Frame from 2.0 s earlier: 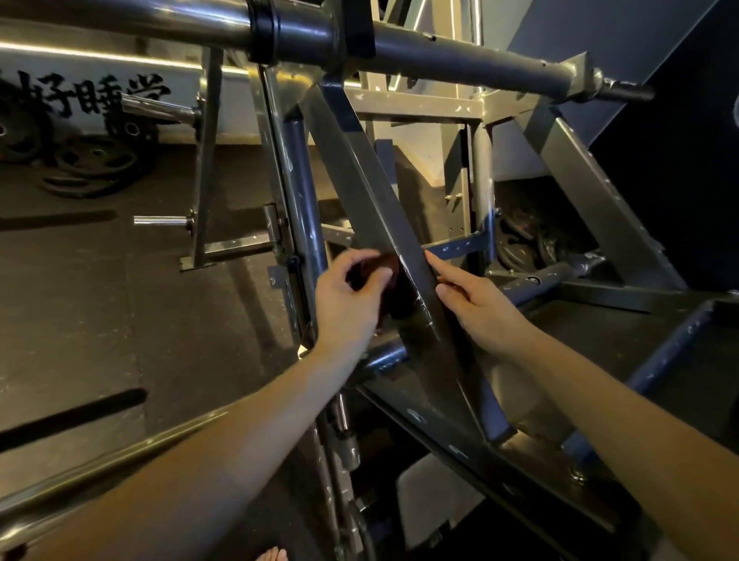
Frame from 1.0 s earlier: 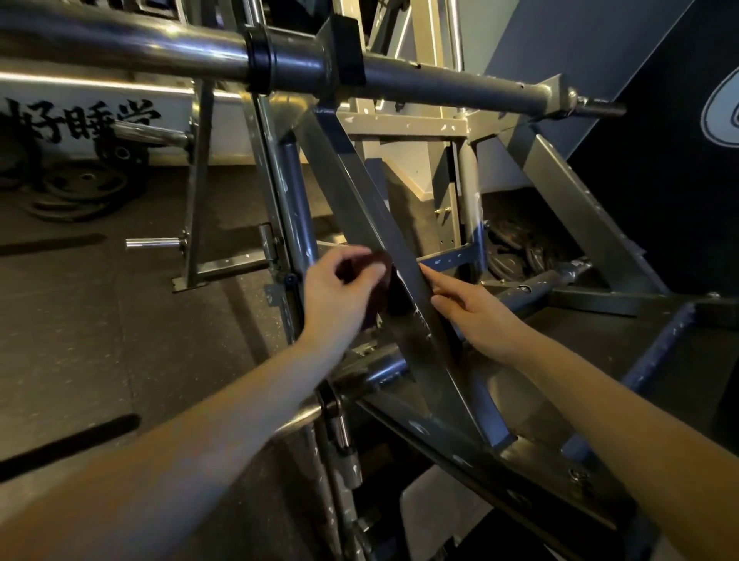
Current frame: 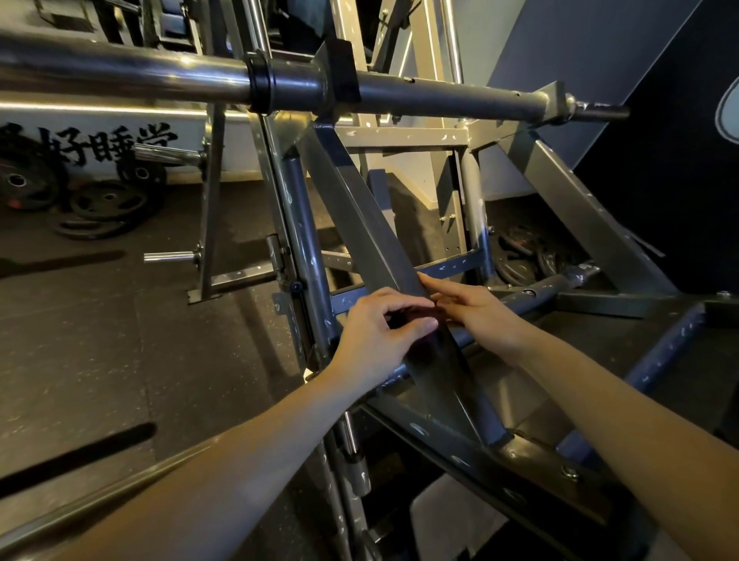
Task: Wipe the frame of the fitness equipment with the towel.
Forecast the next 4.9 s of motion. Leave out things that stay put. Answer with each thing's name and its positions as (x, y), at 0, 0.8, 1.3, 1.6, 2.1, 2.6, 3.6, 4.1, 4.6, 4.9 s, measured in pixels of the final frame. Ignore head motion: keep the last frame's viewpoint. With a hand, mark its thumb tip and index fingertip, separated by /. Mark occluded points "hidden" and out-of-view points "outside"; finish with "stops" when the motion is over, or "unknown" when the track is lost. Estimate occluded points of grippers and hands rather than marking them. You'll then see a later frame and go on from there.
dark maroon towel: (416, 315) (372, 272) (405, 288) (453, 394) (445, 417) (402, 377) (479, 525) outside (497, 522) (534, 543)
left hand: (434, 318)/(435, 300) (346, 253)/(355, 231) (396, 284)/(404, 259) (437, 385)/(456, 367) (428, 406)/(446, 393) (386, 364)/(396, 339) (501, 524)/(491, 501) outside/(566, 534) (505, 520)/(509, 489) (539, 547)/(547, 512)
right hand: (441, 302)/(418, 277) (442, 307)/(420, 276) (444, 311)/(416, 294) (451, 325)/(424, 297) (452, 325)/(423, 298) (474, 340)/(451, 317) (596, 483)/(564, 453) (631, 484)/(582, 467) (627, 482)/(576, 463) (628, 483)/(575, 462)

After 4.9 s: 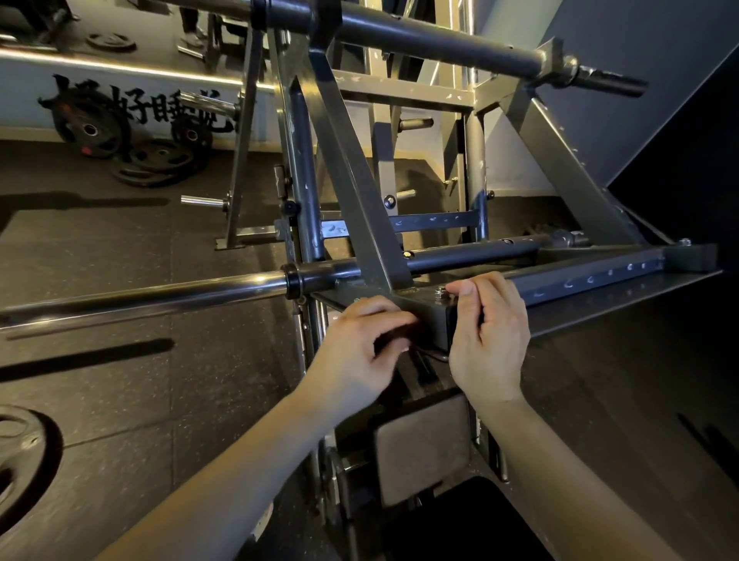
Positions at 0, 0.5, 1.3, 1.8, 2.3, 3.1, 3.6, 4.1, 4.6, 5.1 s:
dark maroon towel: (402, 337) (365, 321) (380, 325) (364, 311) (363, 311) (368, 290) (382, 312) (349, 301) (354, 313) (359, 311)
left hand: (404, 339)/(417, 317) (370, 322)/(385, 308) (385, 326)/(396, 306) (371, 311)/(376, 291) (373, 313)/(379, 291) (375, 285)/(376, 270) (390, 317)/(395, 295) (349, 298)/(354, 285) (362, 312)/(366, 297) (367, 313)/(371, 298)

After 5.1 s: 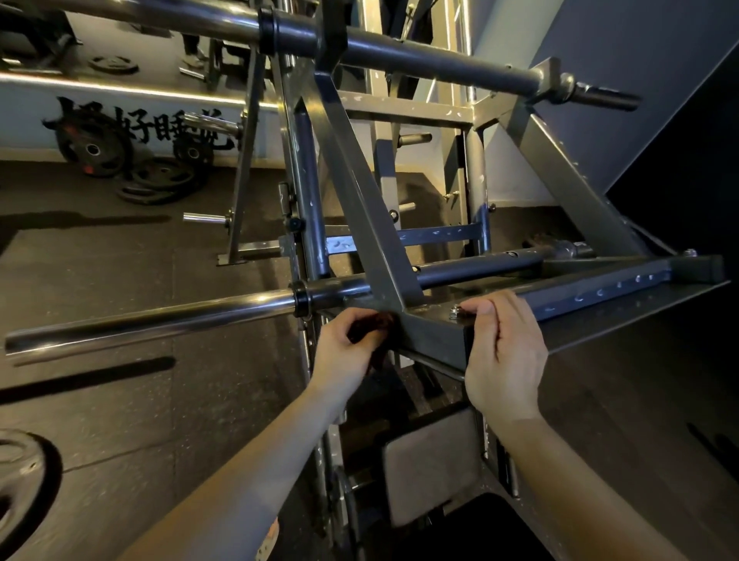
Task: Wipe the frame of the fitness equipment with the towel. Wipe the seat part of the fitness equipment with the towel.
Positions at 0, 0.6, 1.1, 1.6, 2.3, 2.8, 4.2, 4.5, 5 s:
dark maroon towel: (372, 331) (332, 363) (332, 325) (312, 334) (342, 318) (350, 330) (358, 261) (392, 339) (431, 257)
left hand: (380, 332)/(384, 317) (324, 341)/(330, 324) (312, 315)/(326, 308) (308, 318)/(320, 306) (337, 299)/(336, 282) (367, 310)/(366, 303) (368, 275)/(361, 255) (388, 352)/(392, 334) (419, 235)/(448, 225)
right hand: (492, 302)/(464, 306) (452, 363)/(444, 349) (313, 337)/(335, 315) (332, 336)/(323, 320) (375, 358)/(382, 347) (458, 341)/(495, 340) (478, 389)/(484, 344) (471, 382)/(479, 339) (472, 268)/(506, 250)

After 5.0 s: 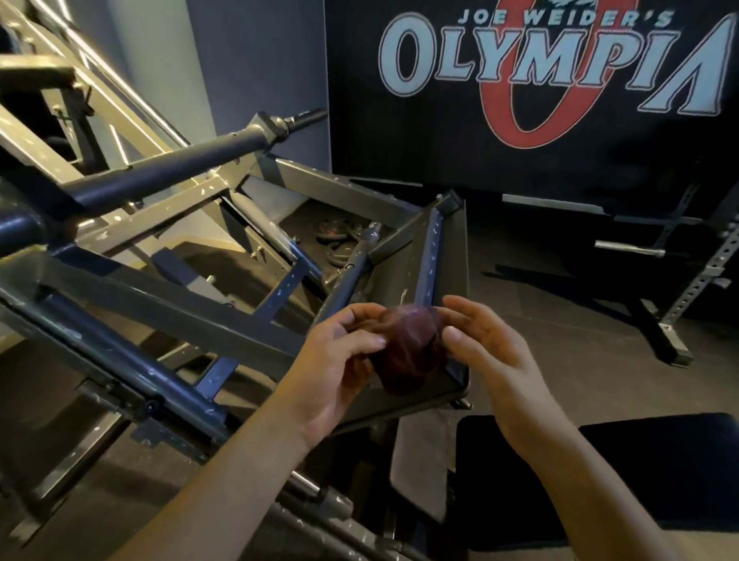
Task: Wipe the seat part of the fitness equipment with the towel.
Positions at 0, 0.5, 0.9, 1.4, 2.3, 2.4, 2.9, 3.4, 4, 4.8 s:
dark maroon towel: (406, 347) (470, 273) (448, 262) (417, 259) (426, 302) (426, 311) (426, 315) (425, 316) (428, 316) (429, 286)
left hand: (390, 341)/(392, 316) (463, 282)/(450, 254) (442, 260)/(437, 234) (417, 252)/(416, 241) (433, 314)/(441, 306) (435, 323)/(441, 315) (430, 325)/(435, 316) (441, 320)/(437, 313) (438, 325)/(449, 313) (442, 295)/(449, 282)
right hand: (446, 335)/(439, 302) (480, 269)/(479, 264) (457, 255)/(449, 250) (443, 265)/(440, 256) (455, 285)/(461, 262) (455, 285)/(461, 264) (455, 285)/(459, 266) (455, 285)/(458, 269) (455, 285)/(457, 269) (458, 277)/(469, 254)

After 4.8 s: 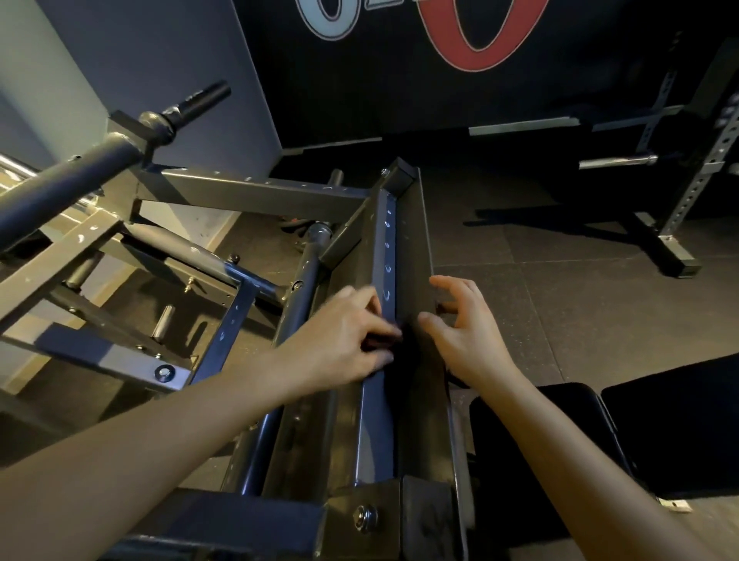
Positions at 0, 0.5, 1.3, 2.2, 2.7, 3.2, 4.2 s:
dark maroon towel: (381, 338) (396, 309) (391, 335) (395, 249) (391, 273) (392, 309) (396, 238)
left hand: (402, 352)/(410, 323) (401, 322)/(405, 300) (393, 350)/(405, 330) (397, 249)/(401, 233) (395, 279)/(400, 261) (396, 322)/(408, 300) (399, 248)/(403, 230)
right hand: (421, 311)/(431, 270) (421, 256)/(427, 219) (419, 261)/(429, 225) (419, 260)/(430, 222) (420, 259)/(431, 221) (421, 258)/(430, 224) (411, 207)/(421, 176)

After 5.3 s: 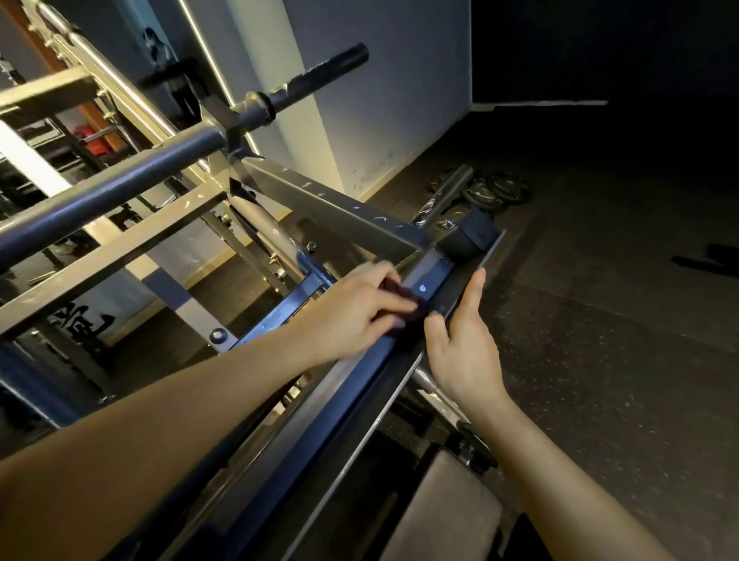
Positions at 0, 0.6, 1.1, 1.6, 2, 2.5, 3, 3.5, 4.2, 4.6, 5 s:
dark maroon towel: (398, 305) (403, 309) (370, 342) (435, 264) (338, 298) (426, 264) (431, 251) (423, 246) (356, 282) (331, 319) (365, 299)
left hand: (401, 318)/(417, 301) (401, 323)/(415, 302) (370, 364)/(386, 342) (440, 272)/(446, 255) (341, 274)/(341, 272) (432, 270)/(426, 242) (446, 252)/(419, 234) (435, 247)/(412, 249) (374, 262)/(371, 266) (337, 309)/(344, 303) (363, 288)/(373, 268)
right hand: (433, 309)/(483, 262) (432, 310)/(484, 264) (432, 313)/(485, 264) (435, 312)/(484, 267) (439, 313)/(490, 271) (426, 315)/(475, 277) (427, 317)/(481, 274) (423, 320)/(483, 273) (425, 321)/(483, 271) (407, 336)/(465, 298) (410, 353)/(458, 303)

